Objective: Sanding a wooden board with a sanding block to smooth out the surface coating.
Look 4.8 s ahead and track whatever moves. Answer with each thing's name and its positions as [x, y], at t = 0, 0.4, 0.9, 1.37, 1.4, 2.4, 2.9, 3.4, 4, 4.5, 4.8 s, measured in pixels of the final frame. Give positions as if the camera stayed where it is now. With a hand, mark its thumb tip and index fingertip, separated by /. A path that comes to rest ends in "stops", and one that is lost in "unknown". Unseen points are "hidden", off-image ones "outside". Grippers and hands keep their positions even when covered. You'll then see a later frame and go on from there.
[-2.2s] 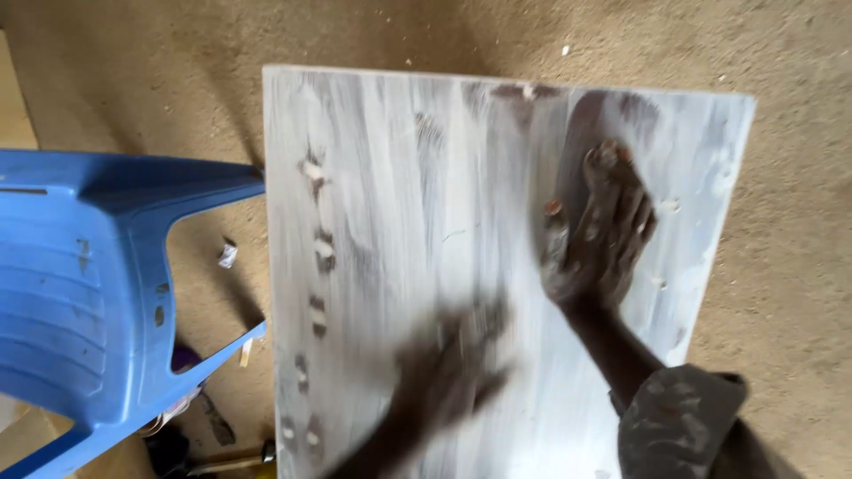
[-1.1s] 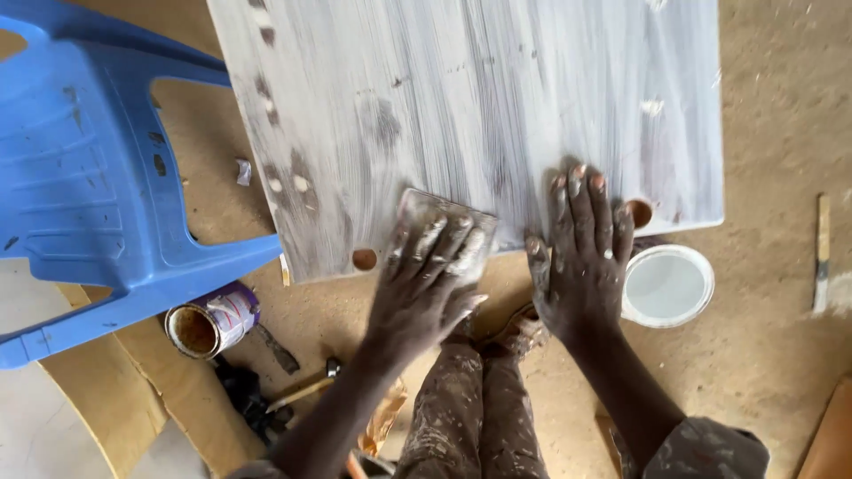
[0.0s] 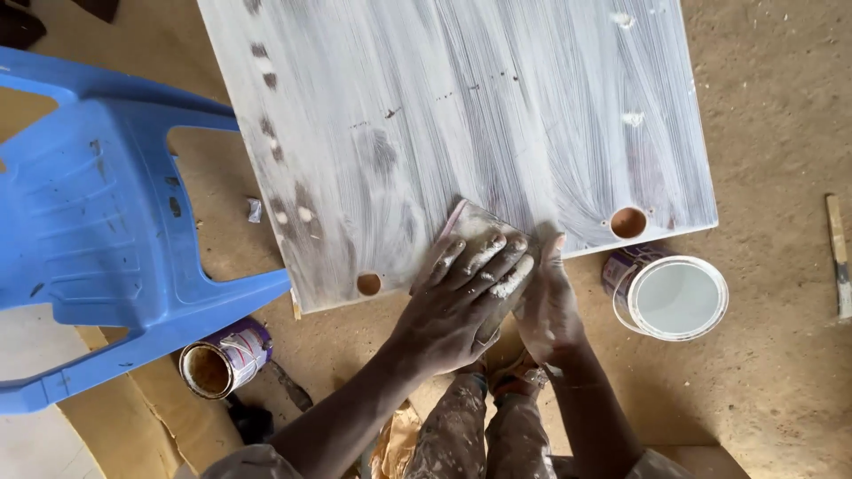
folded dusty sandpaper pad: [471, 262] [470, 266] [446, 276] [457, 275] [471, 272] [488, 221] [491, 167] [473, 185] [468, 172] [492, 214] [507, 189]
left hand: [494, 308]/[519, 265] [486, 311]/[512, 269] [458, 313]/[491, 267] [480, 295]/[514, 255] [489, 294]/[520, 255] [550, 253]/[540, 186] [548, 122]/[517, 95] [536, 146]/[495, 114] [512, 120]/[477, 112] [542, 164]/[520, 125] [432, 93]/[397, 68]
right hand: [550, 266]/[538, 219] [557, 258]/[535, 226] [579, 231]/[536, 204] [570, 240]/[528, 216] [568, 239]/[526, 217] [593, 229]/[568, 194] [604, 222]/[542, 196] [583, 236]/[573, 198] [564, 241]/[568, 199] [579, 257]/[617, 230] [464, 268]/[497, 181]

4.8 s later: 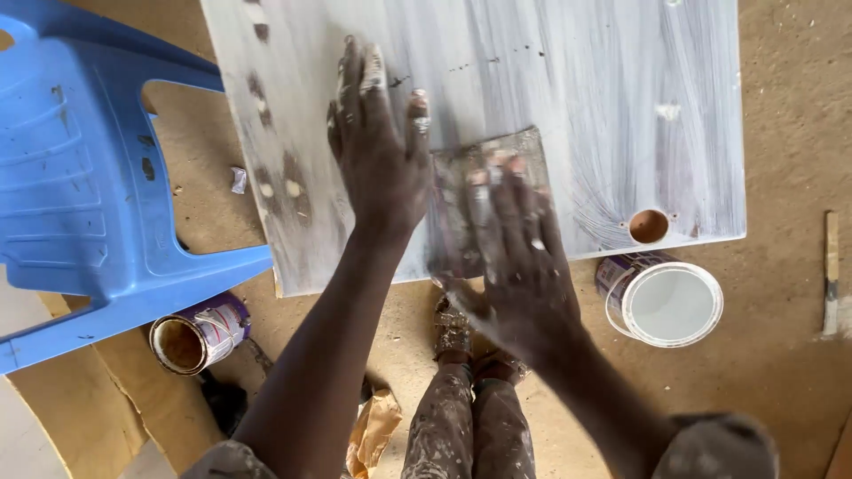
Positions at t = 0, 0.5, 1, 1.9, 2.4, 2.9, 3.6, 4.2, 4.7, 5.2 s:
folded dusty sandpaper pad: [490, 202] [510, 249] [528, 264] [533, 293] [527, 270] [526, 276] [526, 277] [520, 261] [526, 266] [516, 271]
left hand: [418, 100]/[382, 71] [427, 107]/[381, 88] [427, 104]/[386, 81] [429, 105]/[383, 77] [427, 105]/[379, 74] [429, 102]/[393, 90] [428, 103]/[390, 98] [427, 103]/[390, 93] [426, 101]/[385, 87] [426, 100]/[386, 86]
right hand: [444, 280]/[480, 193] [503, 267]/[467, 237] [508, 295]/[484, 250] [510, 323]/[492, 271] [510, 305]/[479, 247] [512, 316]/[483, 251] [499, 306]/[481, 243] [499, 303]/[481, 244] [504, 302]/[479, 242] [502, 313]/[477, 248]

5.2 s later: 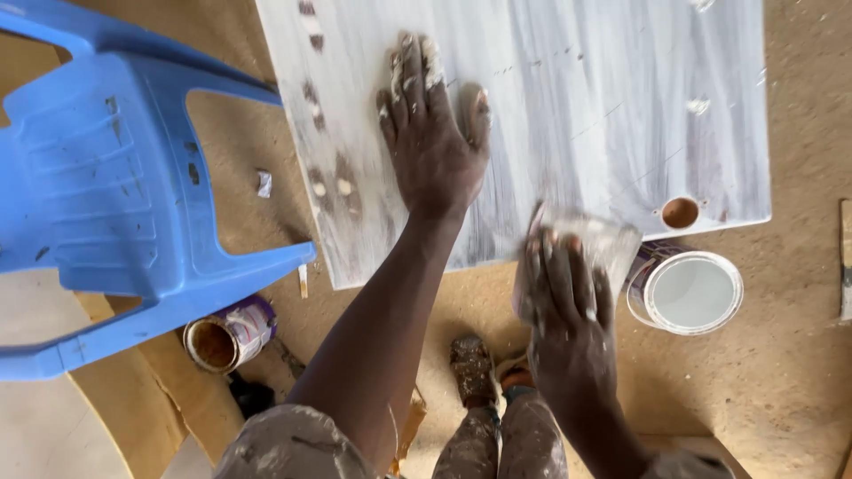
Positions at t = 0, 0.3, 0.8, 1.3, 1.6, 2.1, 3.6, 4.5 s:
folded dusty sandpaper pad: [574, 269] [629, 316] [575, 250] [624, 215] [630, 141] [806, 136] [784, 69] [751, 148]
left hand: [482, 97]/[439, 83] [481, 97]/[433, 70] [481, 99]/[428, 65] [483, 95]/[429, 50] [484, 91]/[434, 58] [488, 93]/[440, 58] [489, 89]/[437, 43] [820, 169]/[775, 104]
right hand: [557, 311]/[536, 246] [618, 362]/[633, 295] [533, 284]/[530, 228] [568, 247]/[576, 185] [570, 180]/[583, 111] [709, 167]/[768, 93] [720, 134]/[735, 34] outside/[738, 69]

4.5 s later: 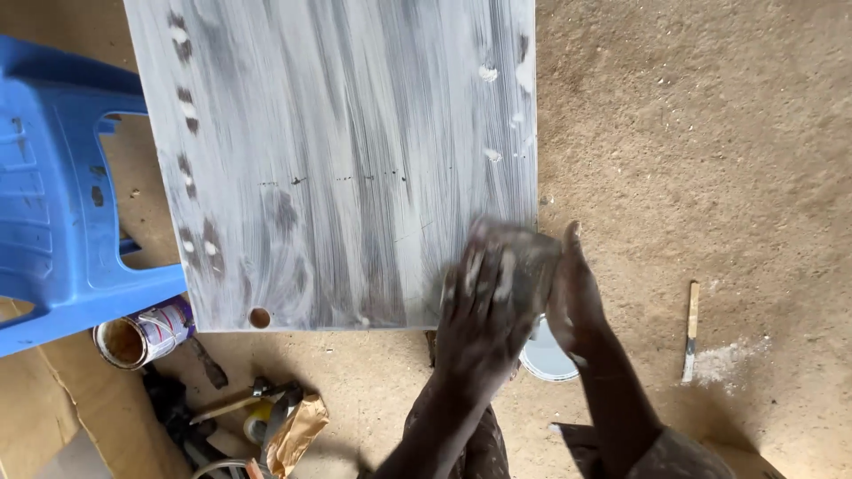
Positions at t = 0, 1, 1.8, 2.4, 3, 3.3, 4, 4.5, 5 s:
folded dusty sandpaper pad: [506, 273] [514, 221] [493, 234] [490, 269] [493, 277] [487, 287] [486, 253] [480, 284] [480, 243]
left hand: [548, 296]/[521, 244] [539, 255]/[515, 217] [538, 250]/[514, 209] [533, 282]/[513, 238] [517, 285]/[506, 245] [514, 296]/[505, 267] [520, 273]/[509, 229] [514, 296]/[506, 250] [533, 281]/[501, 229]
right hand: [576, 210]/[508, 210] [534, 239]/[558, 234] [544, 247]/[551, 214] [549, 223]/[541, 211] [557, 235]/[534, 217] [561, 235]/[531, 225] [559, 233]/[531, 225] stops

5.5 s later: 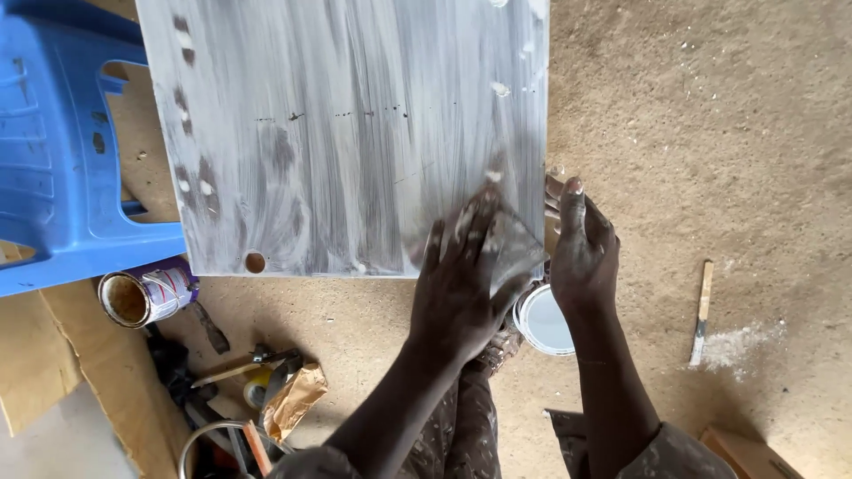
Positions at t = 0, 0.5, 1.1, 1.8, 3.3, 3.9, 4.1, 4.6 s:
folded dusty sandpaper pad: [481, 251] [480, 197] [463, 240] [505, 75] [508, 126] [517, 129] [522, 94] [527, 110]
left hand: [533, 276]/[504, 212] [550, 239]/[509, 171] [514, 259]/[515, 227] outside outside outside outside outside
right hand: [571, 181]/[542, 179] [590, 195]/[549, 184] [512, 261]/[528, 210] [445, 80]/[520, 23] [511, 117]/[579, 79] [514, 111]/[570, 89] [521, 85]/[573, 60] [530, 91]/[587, 68]

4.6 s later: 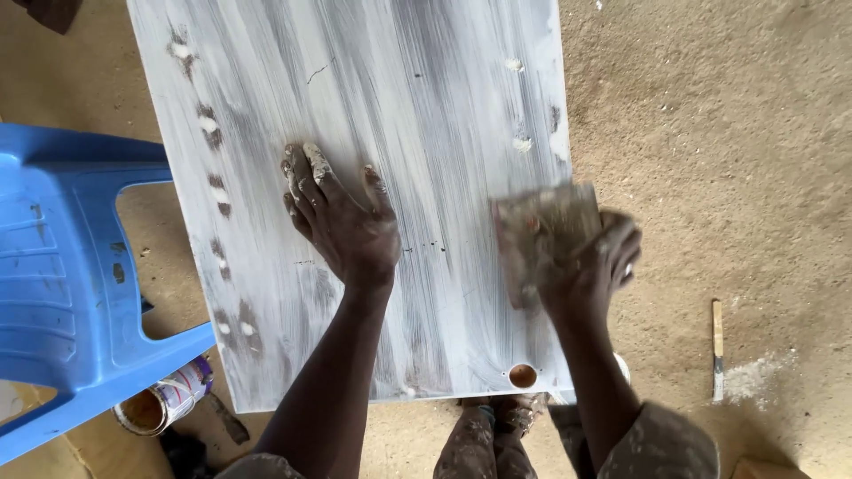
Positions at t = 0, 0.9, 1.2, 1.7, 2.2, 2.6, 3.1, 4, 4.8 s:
folded dusty sandpaper pad: [547, 243] [559, 245] [548, 254] [552, 250] [550, 207] [564, 227] [560, 283] [542, 223] [498, 276]
left hand: [371, 161]/[330, 167] [373, 156]/[328, 155] [377, 162]/[329, 161] [372, 163]/[332, 166] [370, 165]/[329, 164] [373, 161]/[330, 163] [370, 165]/[327, 166] [351, 174]/[297, 159] [549, 289]/[541, 255]
right hand: [548, 228]/[598, 209] [556, 237]/[607, 216] [551, 246]/[596, 218] [546, 238]/[600, 223] [546, 203]/[601, 178] [556, 222]/[605, 204] [556, 259]/[608, 237] [548, 214]/[562, 205] [616, 307]/[588, 271]

